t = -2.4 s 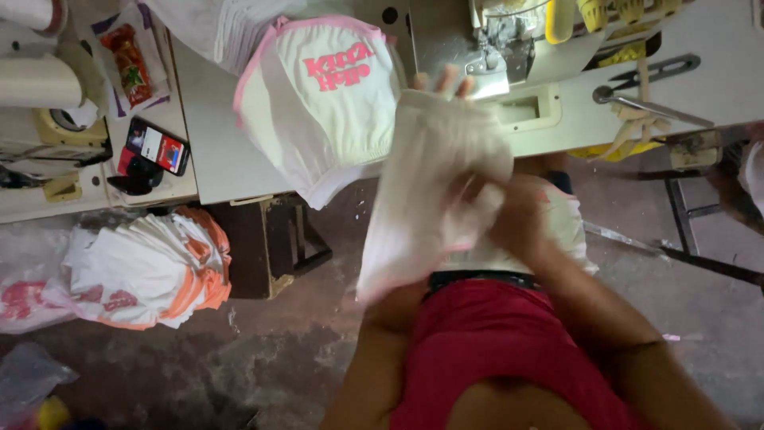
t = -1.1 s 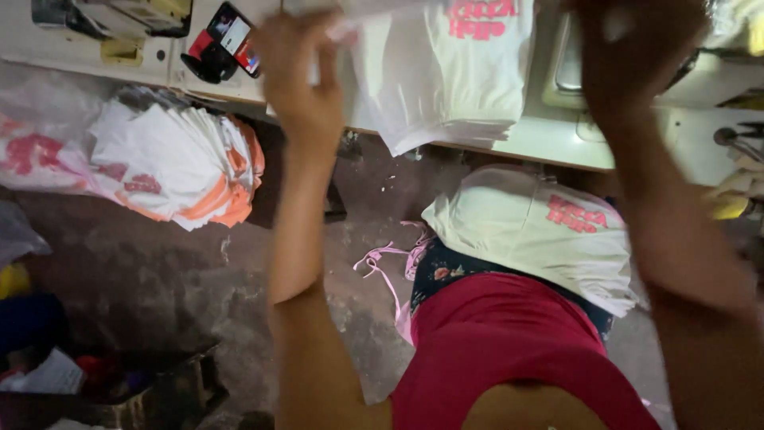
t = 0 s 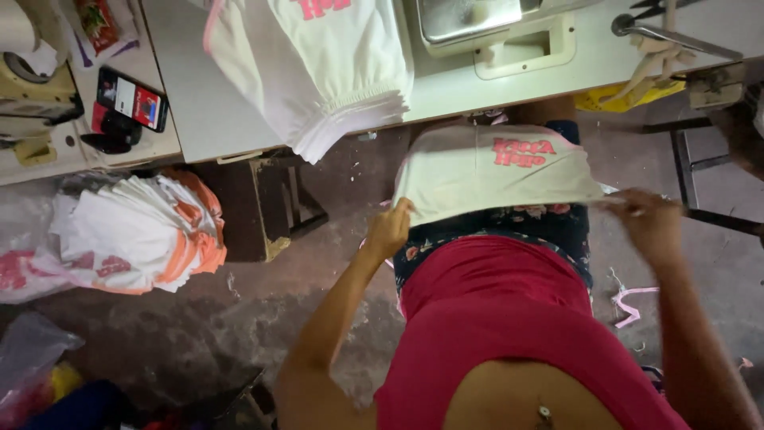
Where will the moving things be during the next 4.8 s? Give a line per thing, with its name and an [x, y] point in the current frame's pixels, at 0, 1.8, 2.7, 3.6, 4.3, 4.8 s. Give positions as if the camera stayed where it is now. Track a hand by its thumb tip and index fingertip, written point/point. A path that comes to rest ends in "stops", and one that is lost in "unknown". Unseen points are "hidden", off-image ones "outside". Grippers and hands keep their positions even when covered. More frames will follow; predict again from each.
white shorts with pink trim: [495, 173] [425, 80] [398, 53] [447, 60] [433, 38] [430, 23]
right hand: [606, 206]/[604, 200] outside outside [504, 89]/[504, 101] [495, 97]/[508, 107] [495, 54]/[496, 63]

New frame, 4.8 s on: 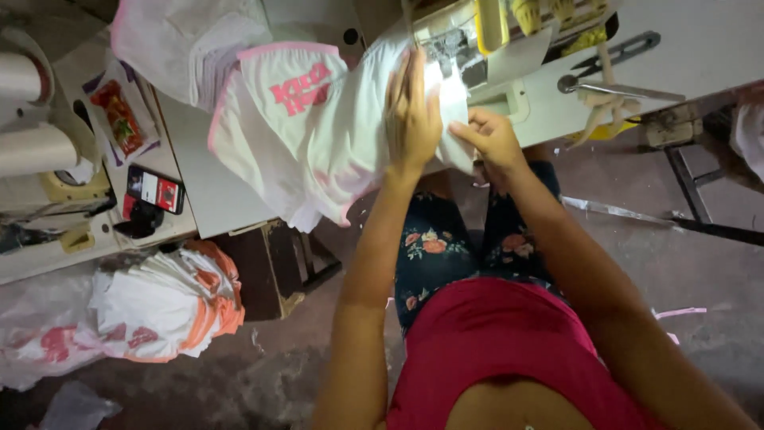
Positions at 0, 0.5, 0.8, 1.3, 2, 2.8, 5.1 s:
white shorts with pink trim: [376, 125] [396, 132] [400, 128] [395, 132] [376, 80] [373, 127] [172, 148]
left hand: [437, 89]/[425, 62] [457, 182]/[465, 182] [458, 188]/[466, 186] [454, 183]/[463, 165] [398, 94]/[423, 74] [410, 136]/[392, 109] [112, 213]/[98, 208]
right hand: [454, 125]/[457, 130] [471, 192]/[463, 177] [479, 186]/[466, 176] [477, 179]/[482, 169] [451, 84]/[477, 112] [420, 118]/[415, 135] unknown

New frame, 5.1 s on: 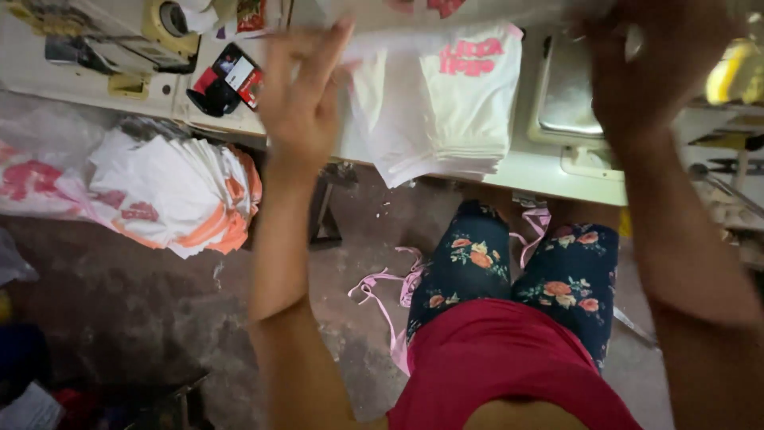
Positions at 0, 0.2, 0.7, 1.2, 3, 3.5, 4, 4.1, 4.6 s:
white shorts with pink trim: [448, 24] [439, 64] [429, 87] hidden hidden hidden hidden hidden hidden
stack of white shorts with pink trim: [436, 107] [436, 107] [431, 106] [437, 124] outside stops
left hand: [325, 58]/[351, 40] [373, 151]/[380, 141] [388, 59]/[367, 33] [363, 102]/[362, 78] unknown

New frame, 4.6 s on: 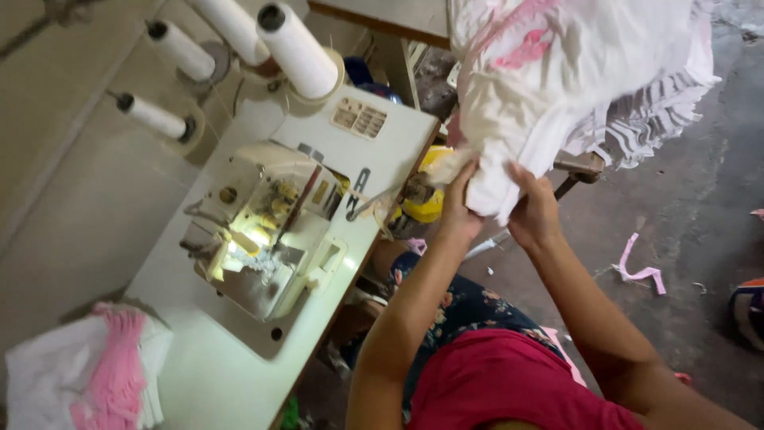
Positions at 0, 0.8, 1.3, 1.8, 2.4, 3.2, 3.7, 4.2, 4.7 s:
bundle of unsewn white and pink shorts: [531, 84] [407, 319] [392, 329] [351, 344] stops
white shorts with pink trim: hidden hidden [396, 317] [360, 327] [331, 408] [294, 341] [312, 318] [259, 337] [266, 329]
left hand: [467, 153]/[480, 147] [366, 429]/outside outside outside/[300, 429] outside [287, 323]/[282, 327] [233, 378]/[224, 365] [261, 277]/[266, 281] [254, 274]/[250, 270]
right hand: [517, 149]/[511, 150] [478, 260]/[481, 246] [456, 326]/[452, 307] [452, 270]/[434, 268] [414, 255]/[403, 258] [288, 315]/[284, 310] [363, 219]/[358, 218] [282, 268]/[286, 268] [276, 255]/[283, 261]

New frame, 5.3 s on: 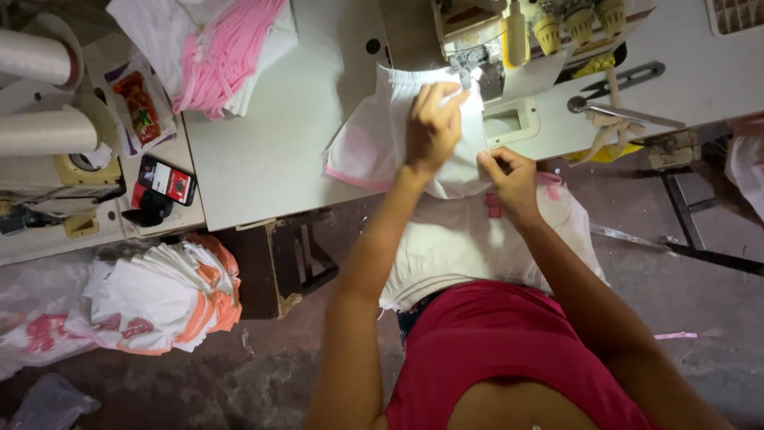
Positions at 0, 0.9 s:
left hand: [445, 96]/[461, 95] [436, 104]/[444, 103]

